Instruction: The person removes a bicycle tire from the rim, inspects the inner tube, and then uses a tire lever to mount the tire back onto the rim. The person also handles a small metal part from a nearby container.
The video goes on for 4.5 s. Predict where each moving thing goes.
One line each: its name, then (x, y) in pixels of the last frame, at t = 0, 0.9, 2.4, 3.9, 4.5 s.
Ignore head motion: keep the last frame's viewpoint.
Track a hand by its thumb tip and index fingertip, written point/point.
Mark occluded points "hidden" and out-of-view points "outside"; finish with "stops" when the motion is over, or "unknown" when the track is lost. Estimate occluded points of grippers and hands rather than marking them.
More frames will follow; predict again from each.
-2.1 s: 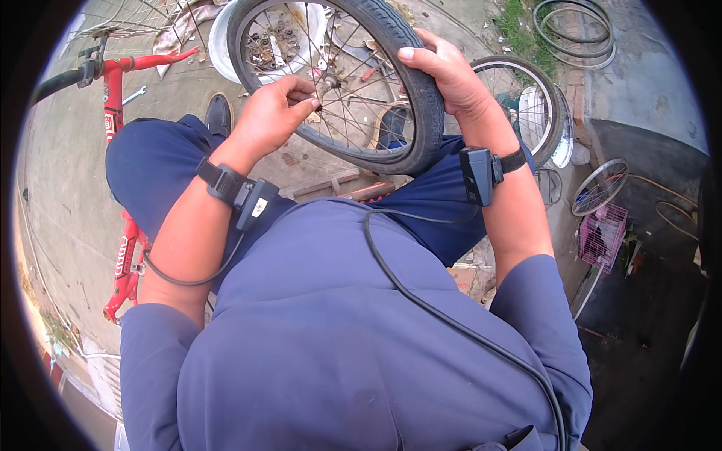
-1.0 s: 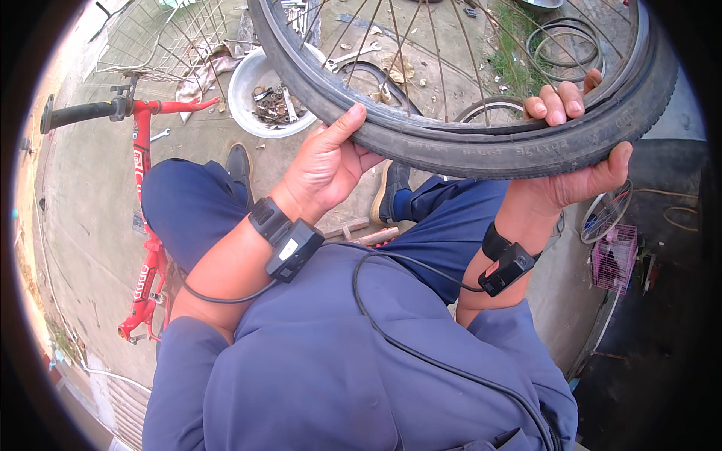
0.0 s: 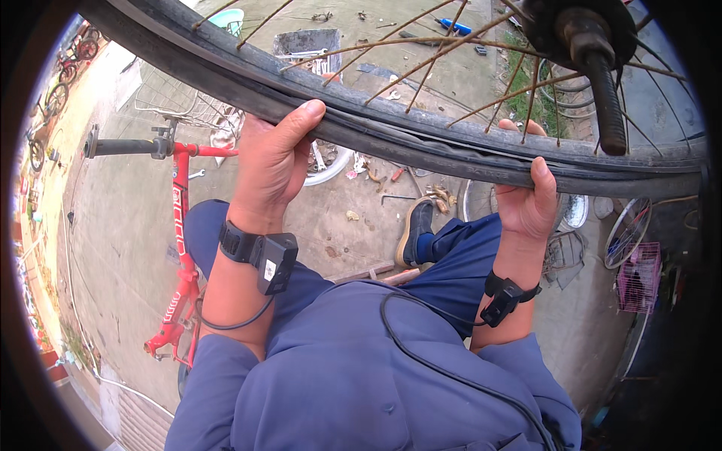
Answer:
bicycle wheel with black tire: (451, 90) (496, 53) (453, 75) (391, 199) (377, 218)
left hand: (315, 104)/(302, 66) (390, 156)/(407, 111) (395, 182)/(418, 161) (355, 253)/(372, 238) (348, 256)/(359, 235)
right hand: (539, 155)/(526, 118) (608, 164)/(600, 126) (556, 150)/(543, 143) (477, 208)/(465, 215) (458, 203)/(436, 220)

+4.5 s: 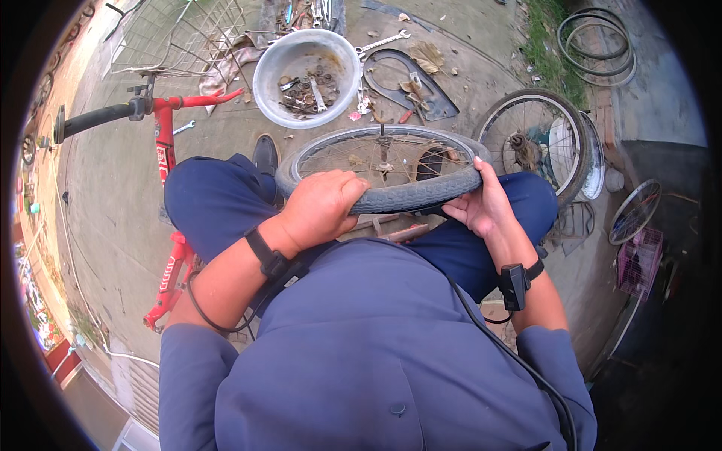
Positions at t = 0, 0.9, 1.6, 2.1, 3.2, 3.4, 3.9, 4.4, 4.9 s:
bicycle wheel with black tire: (385, 168) (358, 158) (356, 131) (369, 126) (375, 118) (377, 119) (376, 119) (376, 112) (376, 110)
left hand: (351, 212)/(364, 189) (346, 180)/(352, 153) (345, 149)/(340, 123) (357, 139)/(349, 114) (352, 111)/(341, 97) (354, 112)/(345, 100) (361, 104)/(356, 93) (353, 88)/(357, 82) (354, 93)/(353, 85)
right hand: (476, 157)/(450, 173) (369, 182)/(373, 153) (365, 148)/(375, 123) (375, 137)/(380, 116) (381, 103)/(383, 89) (384, 105)/(383, 90) (377, 104)/(376, 94) (378, 85)/(373, 78) (398, 96)/(396, 81)

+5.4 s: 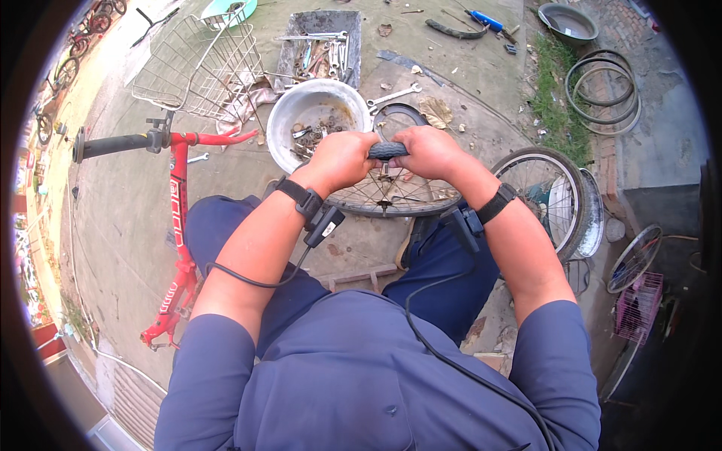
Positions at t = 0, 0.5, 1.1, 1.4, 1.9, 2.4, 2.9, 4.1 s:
left hand: (375, 163)/(373, 151) (364, 140)/(372, 130) (375, 158)/(375, 140) (385, 187)/(380, 156) (382, 189)/(376, 159) (382, 191)/(378, 160) (378, 190)/(372, 161) (383, 198)/(375, 169)
right hand: (393, 166)/(396, 156) (391, 142)/(391, 134) (390, 156)/(396, 147) (398, 188)/(400, 167) (395, 190)/(398, 168) stops

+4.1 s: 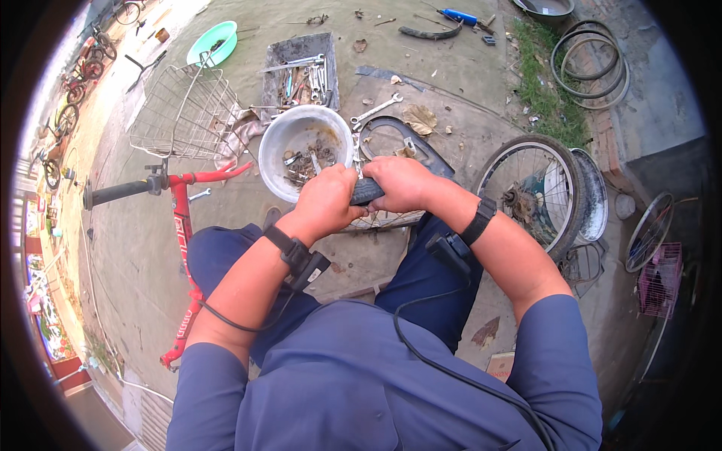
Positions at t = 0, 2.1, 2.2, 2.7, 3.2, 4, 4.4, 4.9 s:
bicycle wheel with black tire: (367, 200) (383, 220) (391, 217) (399, 216) (407, 209) (430, 190) (422, 172) (422, 153)
left hand: (363, 213)/(350, 187) (379, 254)/(377, 221) (394, 252)/(389, 218) (416, 262)/(423, 215) (395, 243)/(397, 220) (384, 254)/(381, 241) (378, 251)/(373, 242) (345, 196)/(344, 193)
right hand: (374, 208)/(372, 182) (414, 207)/(409, 170) (424, 211)/(445, 171) (410, 222)/(430, 194) (428, 202)/(446, 171) (463, 174)/(472, 151) (456, 155)/(461, 131) (457, 139)/(463, 118)

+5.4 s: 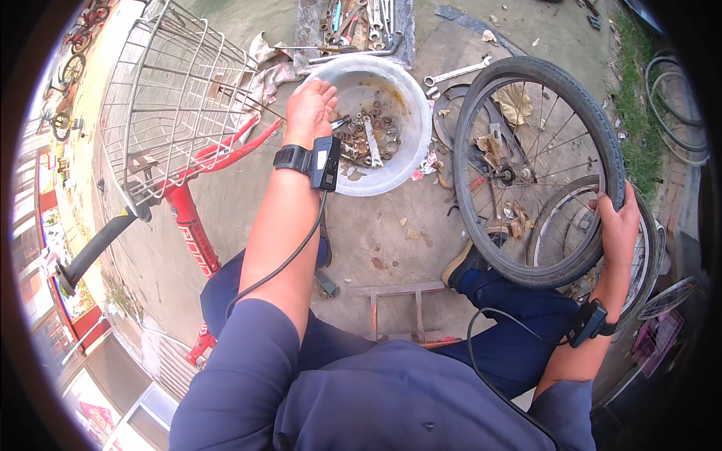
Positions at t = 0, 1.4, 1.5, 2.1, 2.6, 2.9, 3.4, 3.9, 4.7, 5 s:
bicycle wheel with black tire: (532, 174) (537, 160) (537, 159) (540, 162) (522, 182) (525, 219) (471, 303) (454, 306) (447, 287) (448, 291)
wooden-handled flat screwdriver (tire lever): (322, 48) (306, 35) (306, 24) (437, 115) (415, 155) (399, 170) (391, 301) (397, 292) (399, 270) (402, 264)
left hand: (318, 79)/(318, 79) (300, 30)/(300, 25) (300, 20)/(302, 14) (452, 63)/(451, 52) (445, 131)/(440, 131) (462, 189)/(441, 152) (412, 303)/(432, 271) (405, 297)/(426, 279) (403, 285)/(411, 265) (400, 302)/(412, 264)
right hand: (603, 193)/(606, 180) (613, 183)/(619, 174) (609, 179)/(617, 170) (598, 180)/(607, 168) (572, 232)/(592, 207) (570, 257)/(589, 235) (514, 328)/(523, 321) (488, 319)/(494, 305) (474, 300)/(492, 282) (480, 298)/(492, 280)

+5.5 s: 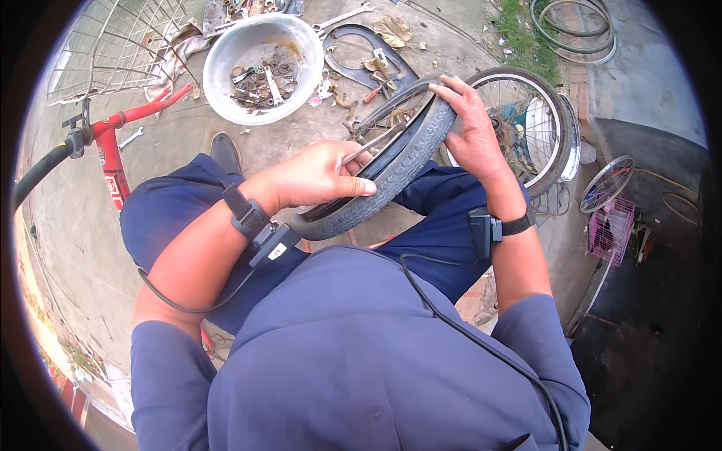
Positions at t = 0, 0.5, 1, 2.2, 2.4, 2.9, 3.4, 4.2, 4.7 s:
bicycle wheel with black tire: (381, 160) (402, 145) (413, 139) (398, 133) (393, 133) (388, 138) (380, 140) (390, 132) (437, 81)
wooden-handled flat screwdriver (tire lever): (352, 156) (391, 154) (358, 148) (382, 146) (378, 145) (356, 131) (310, 116) (328, 166) (347, 217)
left hand: (373, 192)/(371, 169) (408, 177)/(412, 159) (385, 147)/(379, 148) (418, 160)/(406, 155) (415, 160)/(400, 150) (383, 143)/(378, 139) (334, 121)/(324, 119) (317, 138)/(298, 116) (359, 73)/(351, 11)
right hand: (442, 123)/(431, 85) (434, 141)/(440, 125) (467, 111)/(462, 105) (445, 93)/(428, 99) (441, 90)/(421, 96) (433, 91)/(412, 98) (447, 87)/(424, 90) (458, 94)/(434, 94) (557, 57)/(516, 42)

